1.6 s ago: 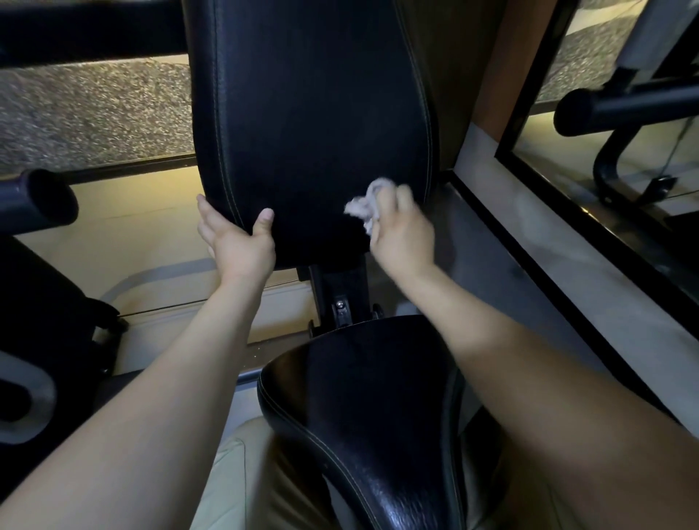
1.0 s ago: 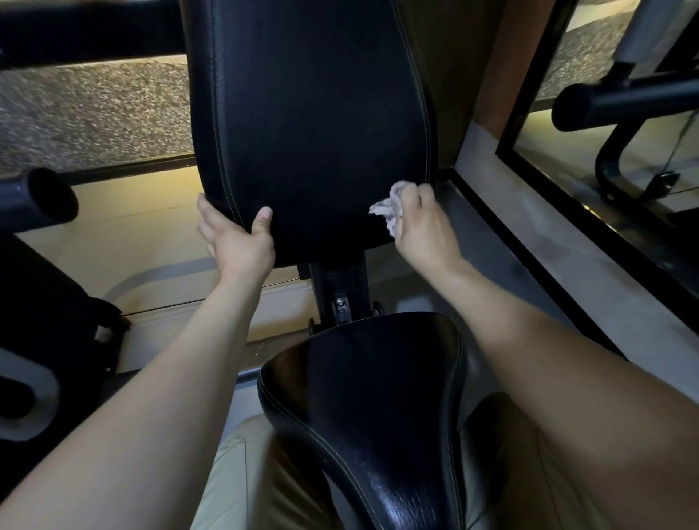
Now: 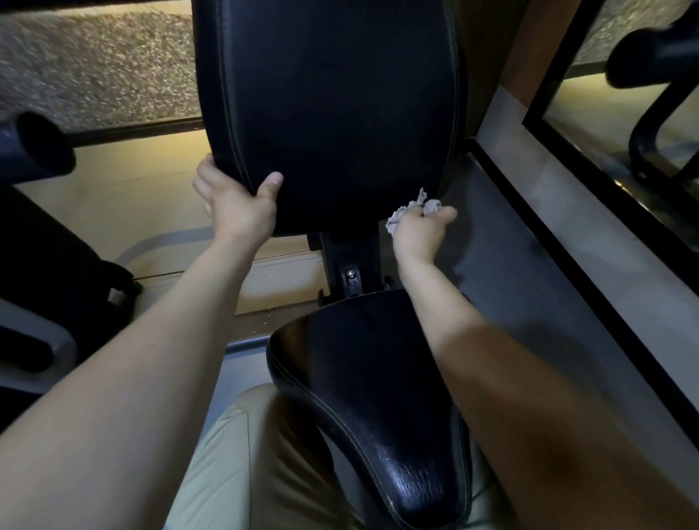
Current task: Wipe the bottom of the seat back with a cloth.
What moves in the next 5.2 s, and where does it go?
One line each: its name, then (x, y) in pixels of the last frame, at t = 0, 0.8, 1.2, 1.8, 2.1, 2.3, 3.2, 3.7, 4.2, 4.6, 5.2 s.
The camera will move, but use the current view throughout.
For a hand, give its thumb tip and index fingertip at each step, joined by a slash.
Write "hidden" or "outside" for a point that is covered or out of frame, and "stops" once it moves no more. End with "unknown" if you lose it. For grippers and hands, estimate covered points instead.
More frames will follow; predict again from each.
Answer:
small white cloth: (411, 212) (375, 229) (371, 223) (336, 219) (334, 224) (330, 229) (286, 237) (300, 239) (297, 235) (277, 199) (283, 211)
left hand: (273, 172)/(215, 158) (272, 176)/(212, 172) (378, 234)/(370, 239) (341, 220)/(344, 224) (344, 223)/(335, 229) (340, 228)/(340, 232) (296, 252)/(297, 240) (299, 255)/(304, 238) (296, 248)/(304, 232) (279, 217)/(271, 208) (287, 228)/(281, 224)
right hand: (419, 215)/(428, 210) (377, 226)/(385, 227) (387, 219)/(378, 217) (349, 220)/(348, 228) (374, 261)/(374, 278) (363, 274)/(376, 290) (363, 290)/(370, 291) (362, 290)/(373, 298) stops

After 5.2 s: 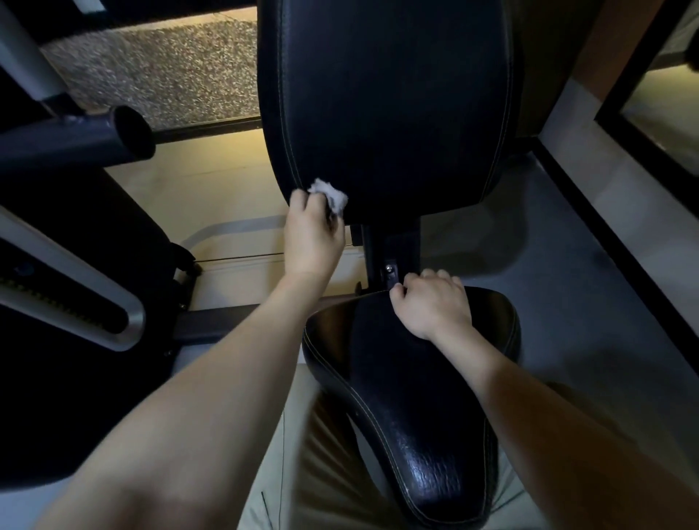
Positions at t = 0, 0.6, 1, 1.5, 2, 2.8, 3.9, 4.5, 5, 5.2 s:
small white cloth: (329, 197) (336, 198) (338, 141) (335, 141) (354, 145) (358, 38) (389, 247) (423, 198) (385, 211) (422, 213)
left hand: (331, 213)/(326, 209) (330, 211)/(325, 210) (322, 154)/(332, 135) (335, 162)/(340, 155) (335, 163)/(349, 143) (349, 67)/(353, 45) (377, 246)/(377, 245) (322, 229)/(342, 168) (330, 224)/(342, 171) (326, 208)/(338, 158)
right hand: (401, 280)/(410, 289) (402, 280)/(411, 289) (400, 279)/(410, 289) (402, 279)/(413, 289) (402, 281)/(412, 291) (402, 278)/(411, 289) (382, 257)/(383, 231) (425, 204)/(430, 199) (387, 219)/(387, 213) (424, 220)/(423, 212)

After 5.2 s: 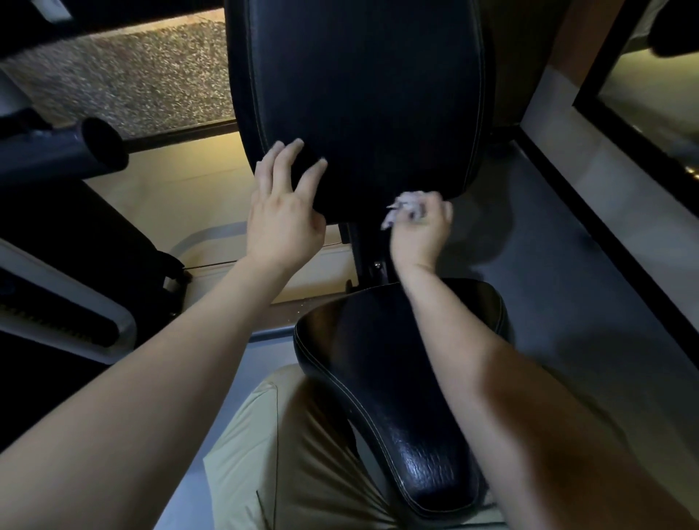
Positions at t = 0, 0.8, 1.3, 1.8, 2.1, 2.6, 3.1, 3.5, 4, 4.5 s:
small white cloth: (404, 208) (461, 110) (466, 111) (466, 93) outside outside outside outside outside (255, 45)
left hand: (307, 209)/(316, 159) (328, 205)/(318, 149) (330, 176)/(324, 101) (332, 174)/(323, 100) (331, 178)/(322, 102) (314, 157)/(319, 103) (306, 128)/(302, 69) (289, 96)/(228, 12) (280, 98)/(233, 41) (231, 147)/(229, 111)
right hand: (406, 215)/(406, 207) (464, 129)/(467, 115) (464, 132)/(467, 106) (466, 123)/(474, 77) (499, 1)/outside outside outside outside outside (291, 65)/(254, 27)

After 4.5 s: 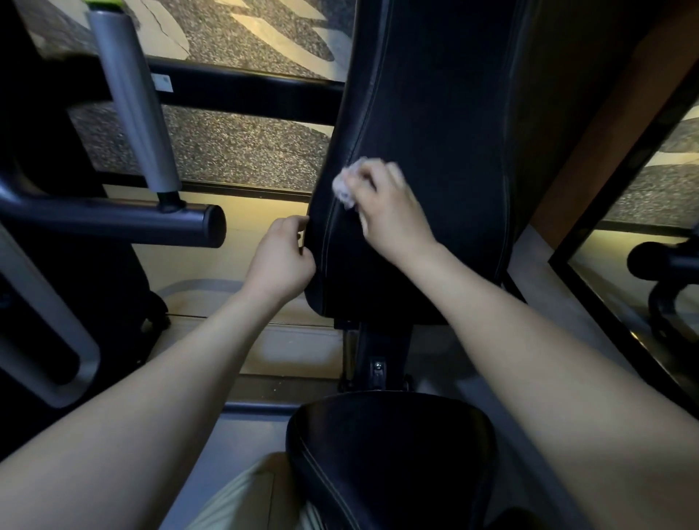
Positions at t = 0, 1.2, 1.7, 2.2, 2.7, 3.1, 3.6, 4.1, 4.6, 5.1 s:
small white cloth: (347, 185) (342, 298) (446, 188) (456, 230) (509, 177) (512, 126) (540, 36) outside outside outside
left hand: (300, 247)/(306, 218) (282, 248)/(285, 224) (350, 242)/(335, 192) (373, 229)/(380, 174) (376, 211)/(381, 168) (408, 143)/(398, 77) (436, 59)/(411, 20) outside outside outside
right hand: (369, 204)/(352, 174) (345, 314)/(338, 313) (467, 213)/(453, 191) (465, 242)/(457, 223) (513, 196)/(509, 179) (521, 143)/(515, 116) (541, 32)/(532, 21) outside outside outside

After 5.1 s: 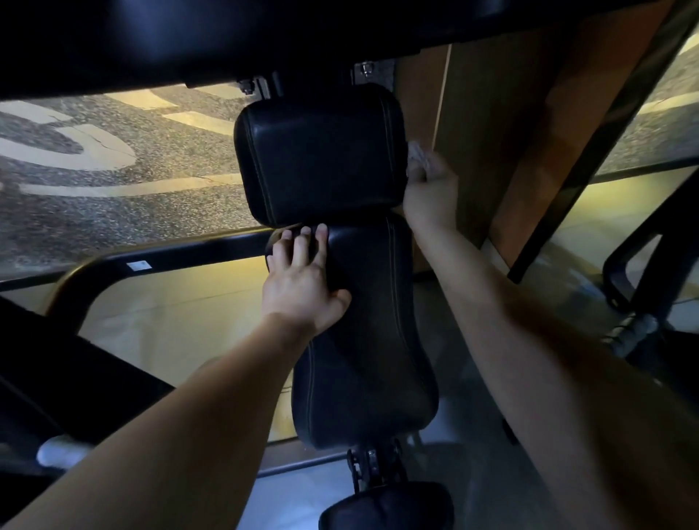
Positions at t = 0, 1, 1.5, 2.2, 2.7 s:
small white cloth: (417, 158) (273, 239) (262, 327) outside outside
left hand: (347, 288)/(316, 221) (165, 313)/(160, 333) (160, 336)/(175, 337) outside outside
right hand: (413, 164)/(405, 156) (281, 253)/(265, 245) (269, 312)/(266, 313) (281, 486)/(302, 498) outside

